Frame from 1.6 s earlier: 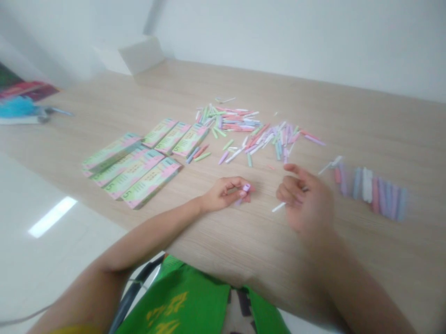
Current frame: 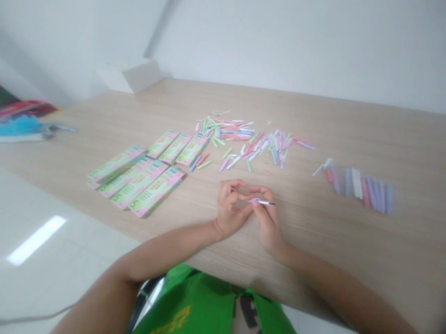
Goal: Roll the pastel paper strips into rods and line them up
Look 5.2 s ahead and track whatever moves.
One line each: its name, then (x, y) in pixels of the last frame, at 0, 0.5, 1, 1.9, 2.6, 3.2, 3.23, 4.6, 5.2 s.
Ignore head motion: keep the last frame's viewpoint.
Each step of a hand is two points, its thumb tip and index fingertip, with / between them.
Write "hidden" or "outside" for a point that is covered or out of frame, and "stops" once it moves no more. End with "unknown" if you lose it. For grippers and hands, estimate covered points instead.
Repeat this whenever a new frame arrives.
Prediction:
purple pen barrel: (254, 201) (263, 202) (262, 218) (316, 175) (289, 172) hidden hidden (282, 177) (280, 191)
thin white pen refill: (266, 202) (274, 198) (266, 194) hidden hidden (263, 181) (262, 181) hidden hidden
left hand: (260, 203)/(253, 199) (263, 206)/(264, 200) (262, 210)/(268, 202) (264, 164)/(271, 160) (266, 158)/(268, 161) (259, 170)/(259, 175) (259, 170)/(260, 176) (252, 164)/(249, 162) (224, 175)/(217, 172)
right hand: (255, 202)/(253, 192) (260, 206)/(258, 197) (260, 204)/(255, 195) (327, 171)/(304, 182) (296, 172)/(281, 176) (270, 178)/(270, 187) (270, 178)/(270, 187) (290, 172)/(273, 174) (278, 193)/(284, 183)

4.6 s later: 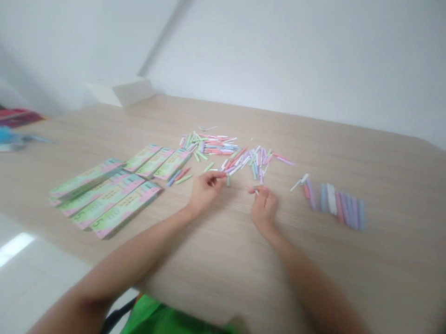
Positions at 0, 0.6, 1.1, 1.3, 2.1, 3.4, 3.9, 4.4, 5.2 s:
purple pen barrel: (256, 193) (251, 208) (250, 201) (245, 202) (238, 211) (260, 227) (248, 249) (240, 258) (252, 261)
thin white pen refill: hidden hidden (246, 199) (240, 200) (235, 211) hidden hidden hidden hidden
short purple pen tube: (204, 179) (204, 179) (207, 181) (219, 201) (218, 212) (229, 213) (231, 223) (222, 241) (230, 230)
left hand: (226, 180)/(225, 177) (202, 190)/(196, 187) (199, 187)/(203, 186) (211, 203)/(220, 201) (217, 213)/(222, 214) (225, 211)/(231, 198) (228, 208)/(240, 206) (212, 233)/(211, 242) (231, 229)/(235, 213)
right hand: (263, 188)/(249, 190) (250, 210)/(255, 200) (250, 204)/(246, 205) (247, 204)/(244, 207) (240, 213)/(240, 215) (232, 221)/(236, 197) (236, 220)/(231, 221) (228, 234)/(219, 235) (258, 192)/(229, 231)

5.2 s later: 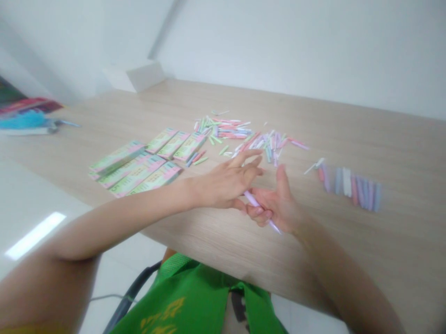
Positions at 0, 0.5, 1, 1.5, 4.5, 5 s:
purple pen barrel: (272, 225) (271, 230) (262, 230) (266, 226) (327, 183) (327, 179)
short purple pen tube: (252, 199) (249, 213) (247, 221) hidden hidden hidden
white pen barrel: (233, 158) (233, 158) (233, 158) (233, 158) (233, 158) (245, 161)
left hand: (252, 199)/(255, 186) (243, 203)/(238, 207) (233, 215)/(231, 222) (246, 209)/(240, 214) (232, 164)/(229, 165) (240, 163)/(238, 166)
right hand: (279, 167)/(251, 201) (272, 173)/(246, 207) (246, 184)/(241, 216) (242, 187)/(245, 212) (333, 169)/(326, 173) (252, 174)/(252, 165)

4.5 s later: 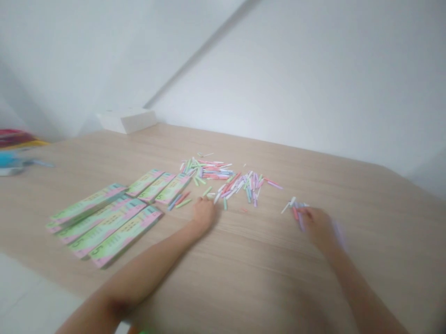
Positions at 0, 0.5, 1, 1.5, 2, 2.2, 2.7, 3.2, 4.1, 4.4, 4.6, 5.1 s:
white pen barrel: (217, 197) (227, 204) (241, 221) (293, 225) (370, 251) (367, 246) (399, 252) (413, 257) (255, 270) (250, 274) (259, 260) (267, 244)
left hand: (215, 206)/(212, 207) (222, 206)/(221, 208) (238, 224)/(240, 215) (219, 203)/(219, 198) (307, 266)/(313, 263) (331, 290)/(327, 275) (333, 295)/(332, 285) (330, 280)/(323, 275) (240, 256)/(240, 266) (239, 258)/(242, 269) (232, 209)/(235, 216) (212, 193)/(213, 193)
right hand: (302, 210)/(297, 213) (233, 218)/(233, 208) (240, 225)/(240, 229) (299, 218)/(301, 229) (376, 244)/(369, 249) (372, 244)/(370, 247) (413, 254)/(405, 252) (436, 263)/(421, 255) (245, 260)/(243, 259) (242, 262)/(241, 264) (251, 253)/(251, 255) (260, 237)/(261, 239)

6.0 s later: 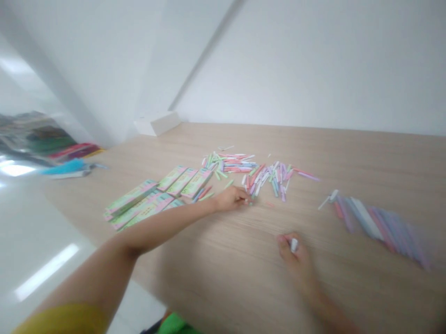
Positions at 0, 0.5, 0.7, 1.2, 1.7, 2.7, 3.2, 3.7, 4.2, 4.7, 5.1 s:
white pen barrel: (294, 245) (283, 231) (277, 237) (282, 243) (276, 233) (274, 243) (273, 242) (279, 252) (277, 251) (275, 255) (253, 218)
small pink and white pen insert: (247, 199) (259, 219) (255, 220) (259, 225) (257, 226) (257, 241) (261, 247) (262, 252) hidden hidden hidden
left hand: (248, 203)/(254, 203) (260, 220)/(261, 219) (257, 219)/(258, 221) (259, 225)/(255, 224) (258, 229)/(256, 226) (262, 246)/(261, 244) (265, 253)/(266, 249) (265, 256)/(267, 255) (267, 258)/(276, 247) (279, 272)/(281, 246) (251, 214)/(250, 214)
right hand: (280, 237)/(284, 248) (271, 221)/(272, 226) (264, 226)/(267, 231) (269, 230)/(271, 236) (261, 225)/(265, 235) (274, 223)/(272, 241) (280, 223)/(272, 243) (280, 236)/(278, 241) (279, 234)/(274, 242) (280, 232)/(276, 250) (282, 230)/(279, 227)

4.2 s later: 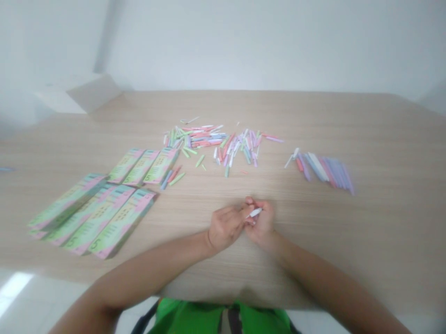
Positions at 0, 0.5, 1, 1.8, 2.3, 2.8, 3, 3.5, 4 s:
white pen barrel: (255, 212) (254, 216) (230, 189) (258, 199) (257, 197) (251, 200) (248, 201) (250, 197) (253, 187)
left hand: (248, 221)/(254, 209) (259, 229)/(259, 208) (227, 185)/(227, 185) (213, 162)/(206, 153) (181, 159)/(185, 159) (210, 145)/(210, 147) (235, 143)/(232, 143) (237, 149)/(235, 144) (222, 168)/(221, 176)
right hand: (256, 197)/(252, 205) (257, 195)/(255, 212) (258, 193)/(255, 191) (253, 205)/(250, 209) (251, 203)/(249, 207) (248, 203)/(246, 210) (247, 204)/(244, 209) (250, 201)/(247, 206) (252, 190)/(250, 196)

